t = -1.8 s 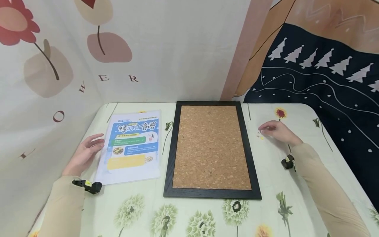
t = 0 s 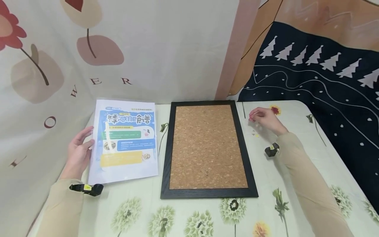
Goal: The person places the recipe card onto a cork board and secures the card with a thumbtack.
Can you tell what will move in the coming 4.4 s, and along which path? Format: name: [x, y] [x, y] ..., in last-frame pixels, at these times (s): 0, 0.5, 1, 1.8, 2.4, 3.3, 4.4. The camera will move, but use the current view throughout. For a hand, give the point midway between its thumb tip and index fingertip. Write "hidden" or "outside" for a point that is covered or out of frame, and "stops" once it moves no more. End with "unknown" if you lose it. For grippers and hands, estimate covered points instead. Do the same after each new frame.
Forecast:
laminated recipe card: [124, 140] [123, 137] [130, 130] [162, 138] [183, 142] [202, 141] [205, 141]
pink thumbtack: [250, 120] [243, 115] [235, 111] [224, 106] [219, 106] [211, 107] [202, 107]
left hand: [88, 132] [85, 128] [90, 123] [128, 127] [149, 131] [171, 133] [174, 132]
right hand: [247, 116] [239, 111] [231, 107] [219, 103] [215, 105] [206, 106] [198, 105]

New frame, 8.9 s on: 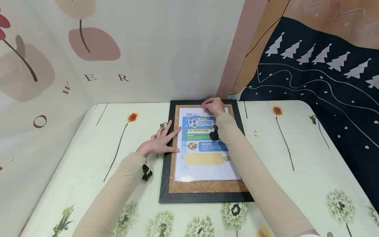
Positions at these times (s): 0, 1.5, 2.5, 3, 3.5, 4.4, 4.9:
right hand: [197, 105] [198, 105] [198, 110] [198, 125] [204, 136] [229, 134] [243, 135]

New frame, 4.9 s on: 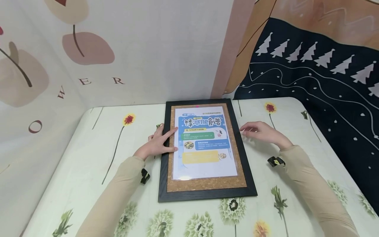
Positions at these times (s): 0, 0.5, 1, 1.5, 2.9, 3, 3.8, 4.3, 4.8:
yellow thumbtack: hidden hidden hidden hidden [245, 129] [243, 129] [228, 122] [211, 125] [202, 129]
right hand: [238, 132] [242, 131] [245, 130] [249, 132] [240, 127] [239, 127] [223, 121] [206, 126] [197, 130]

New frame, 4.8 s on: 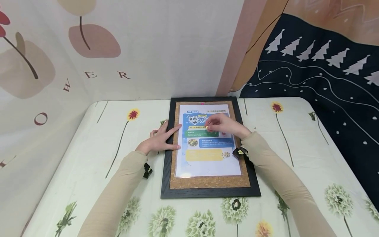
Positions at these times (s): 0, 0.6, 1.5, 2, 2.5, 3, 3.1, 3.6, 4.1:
yellow thumbtack: [207, 127] [197, 131] [185, 132] [181, 135] stops
right hand: [201, 128] [191, 131] [179, 132] [175, 134] stops

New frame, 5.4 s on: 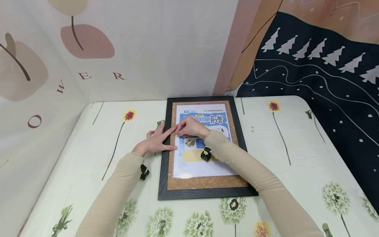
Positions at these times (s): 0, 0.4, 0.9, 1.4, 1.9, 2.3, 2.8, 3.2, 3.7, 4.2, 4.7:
right hand: [172, 135] [172, 135] [172, 134] [176, 129] [188, 129] [196, 131] [205, 132] [214, 131] [224, 126] [233, 124] [241, 124]

